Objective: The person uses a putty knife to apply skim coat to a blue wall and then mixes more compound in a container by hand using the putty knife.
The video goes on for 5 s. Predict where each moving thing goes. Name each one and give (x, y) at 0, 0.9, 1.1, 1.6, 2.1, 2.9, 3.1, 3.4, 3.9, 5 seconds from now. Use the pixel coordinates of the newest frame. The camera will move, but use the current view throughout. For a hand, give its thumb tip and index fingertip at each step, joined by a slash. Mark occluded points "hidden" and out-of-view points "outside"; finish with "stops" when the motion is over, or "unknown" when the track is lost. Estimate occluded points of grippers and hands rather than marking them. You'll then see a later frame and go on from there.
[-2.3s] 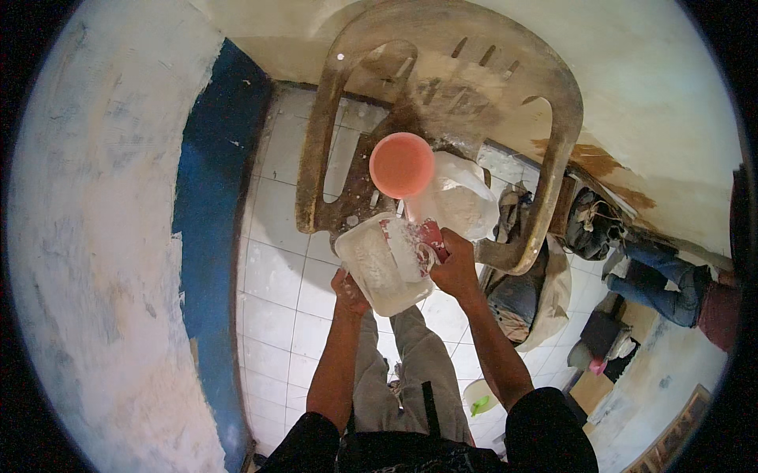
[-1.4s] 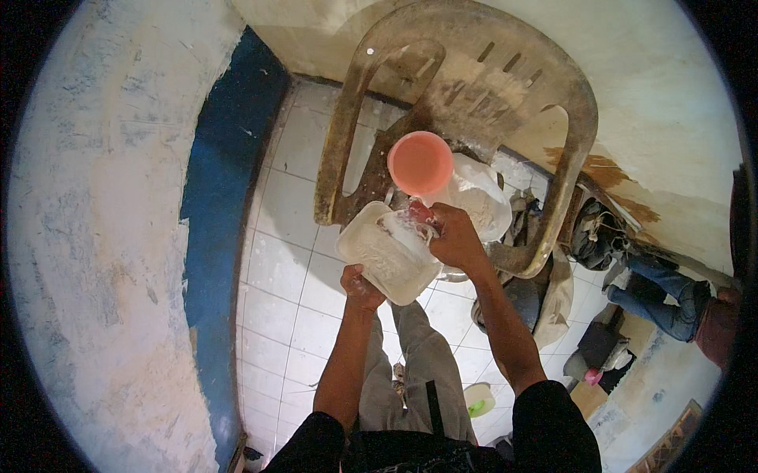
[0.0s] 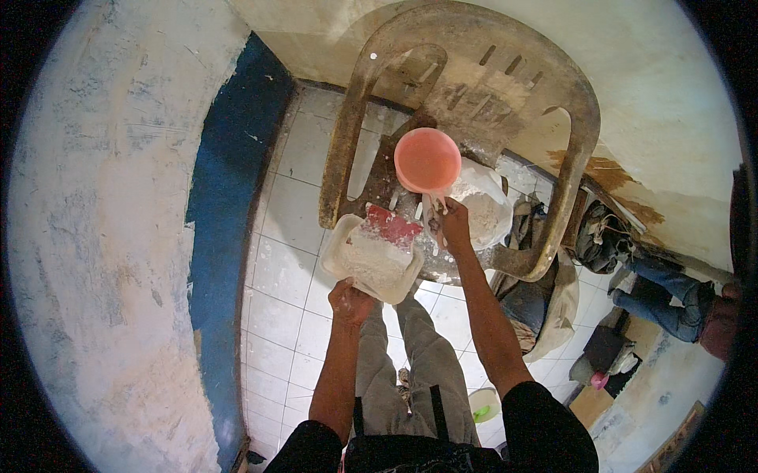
translucent white plastic container: (372, 259) (386, 224) (387, 223) (388, 219) (394, 220) (393, 223) (393, 223) (393, 223) (373, 245) (333, 291)
red putty knife: (391, 228) (395, 188) (395, 185) (395, 182) (398, 182) (395, 182) (395, 182) (395, 183) (383, 212) (346, 254)
pink water dipper: (426, 161) (470, 192) (470, 191) (466, 192) (468, 187) (459, 193) (458, 194) (462, 194) (474, 166) (428, 166)
left hand: (348, 279)/(359, 253) (375, 251)/(373, 220) (378, 251)/(374, 219) (381, 249)/(377, 215) (386, 247)/(383, 215) (391, 247)/(386, 215) unknown
right hand: (436, 209)/(431, 202) (479, 265)/(480, 248) (479, 262)/(482, 245) (477, 266)/(479, 249) (481, 266)/(484, 243) (472, 270)/(477, 251) (468, 272)/(476, 254) (471, 272)/(477, 254) (485, 235)/(478, 231) (431, 212)/(431, 207)

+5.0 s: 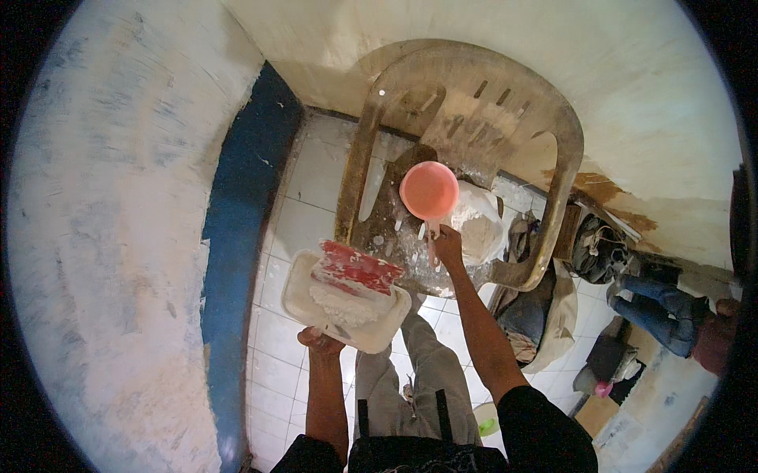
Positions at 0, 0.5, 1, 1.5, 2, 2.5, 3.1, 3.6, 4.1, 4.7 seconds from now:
translucent white plastic container: (346, 304) (349, 312) (324, 409) (303, 463) (344, 448) (344, 463) (343, 446) (330, 447) (319, 437) (318, 453)
red putty knife: (358, 271) (348, 295) (287, 417) outside outside hidden outside outside outside outside
left hand: (306, 330)/(320, 289) (300, 350)/(323, 294) (304, 459)/(328, 375) outside/(329, 438) outside/(365, 417) outside/(376, 428) outside/(358, 411) outside/(340, 400) (287, 471)/(317, 390) outside/(336, 423)
right hand: (432, 232)/(432, 228) (382, 317)/(353, 256) (382, 438)/(294, 386) unknown

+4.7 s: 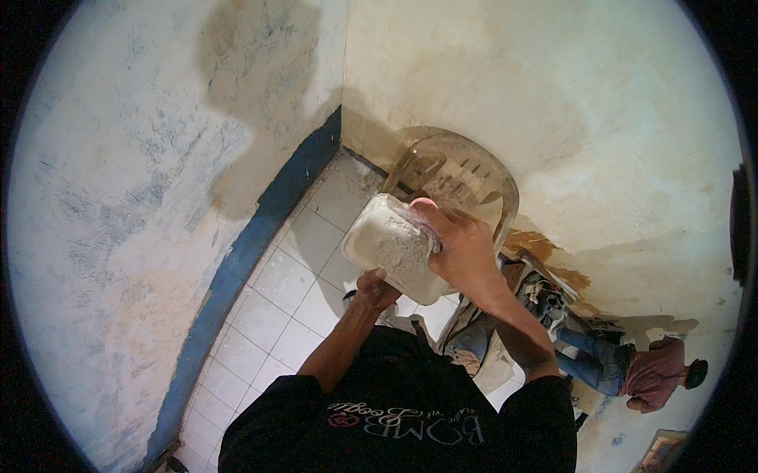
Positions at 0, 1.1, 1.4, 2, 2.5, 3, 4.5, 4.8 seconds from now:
translucent white plastic container: (394, 248) (424, 240) (424, 239) (424, 239) (425, 245) (424, 246) (420, 250) (416, 242)
red putty knife: (418, 221) (456, 221) (445, 227) (435, 249) (444, 242) (440, 243) (442, 247) (435, 257)
left hand: (381, 272)/(402, 239) (412, 265)/(427, 233) (413, 263)/(428, 230) (418, 265)/(427, 236) (415, 268)/(428, 236) (408, 268)/(424, 231) (401, 283)/(419, 239) (398, 283)/(417, 238)
right hand: (438, 248)/(422, 206) (471, 249)/(453, 211) (465, 250)/(445, 214) (457, 268)/(431, 239) (469, 264)/(446, 231) (464, 267)/(441, 231) (463, 269)/(442, 233) (456, 275)/(434, 242)

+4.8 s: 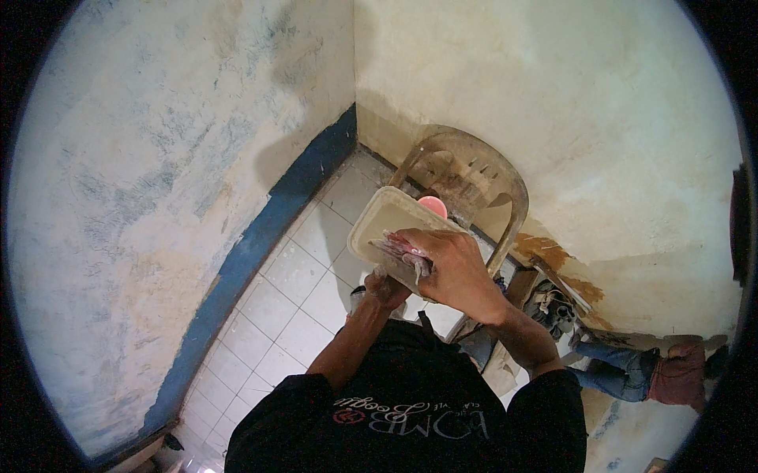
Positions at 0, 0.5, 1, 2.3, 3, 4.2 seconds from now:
translucent white plastic container: (398, 236) (398, 247) (393, 252) (387, 245) (384, 242) (388, 250)
red putty knife: (402, 250) (406, 229) (402, 235) (390, 243) (388, 249) (404, 239)
right hand: (424, 271)/(400, 235) (430, 247)/(414, 212) (428, 256)/(407, 219) (416, 268)/(391, 230) (409, 271)/(384, 233) (423, 261)/(396, 224)

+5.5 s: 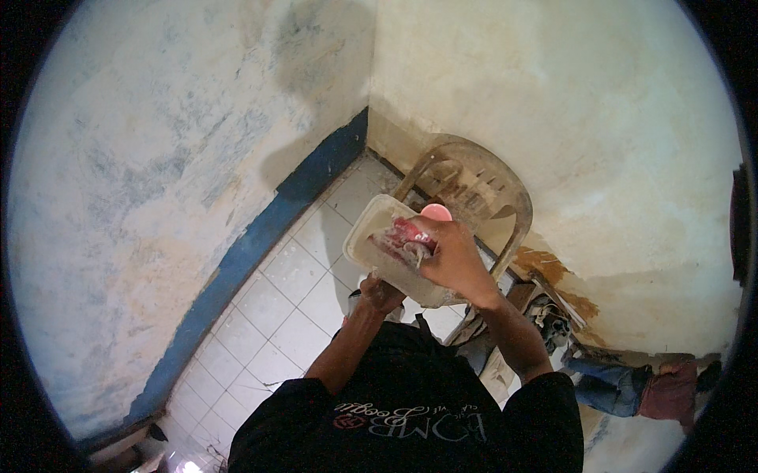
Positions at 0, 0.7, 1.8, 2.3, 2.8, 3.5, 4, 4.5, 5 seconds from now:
translucent white plastic container: (396, 252) (408, 249) (428, 247) (391, 265) (397, 270) (398, 271) stops
red putty knife: (405, 239) (434, 219) (479, 240) (459, 251) (447, 253) (435, 254) stops
left hand: (371, 280)/(397, 242) (377, 262)/(402, 240) (401, 246)/(419, 240) (368, 262)/(381, 251) (381, 262)/(389, 252) (382, 266)/(390, 253) (387, 263)/(396, 253) unknown
right hand: (422, 260)/(405, 227) (446, 239)/(439, 208) (480, 249)/(485, 243) (460, 252)/(461, 248) (448, 253)/(449, 251) (434, 256)/(435, 254) stops

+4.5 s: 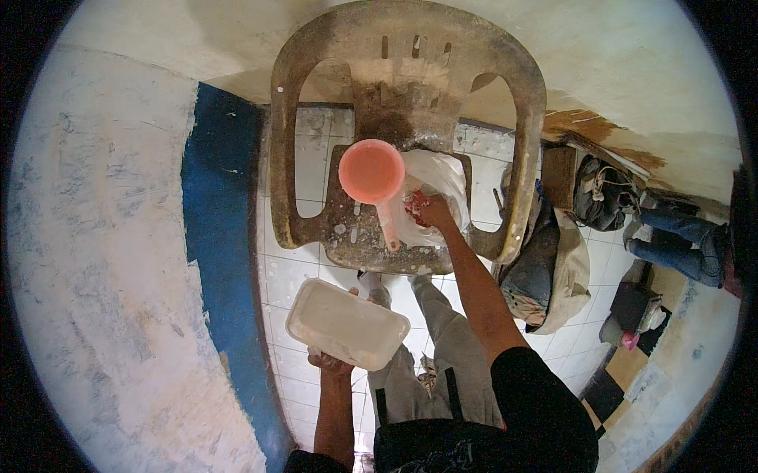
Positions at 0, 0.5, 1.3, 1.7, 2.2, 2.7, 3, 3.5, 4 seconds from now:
translucent white plastic container: (344, 330) (346, 329) (356, 325) (358, 301) (354, 280) (359, 270) (358, 266) (352, 271) (360, 269)
red putty knife: (415, 205) (406, 208) (422, 191) (427, 198) (418, 214) (430, 203) (428, 208) (427, 216) (446, 227)
right hand: (409, 208)/(413, 203) (411, 207)/(412, 202) (422, 179)/(418, 180) (429, 190)/(418, 187) (423, 208)/(416, 200) (435, 199)/(424, 188) (433, 205)/(424, 196) (436, 198)/(428, 201) (451, 225)/(449, 213)

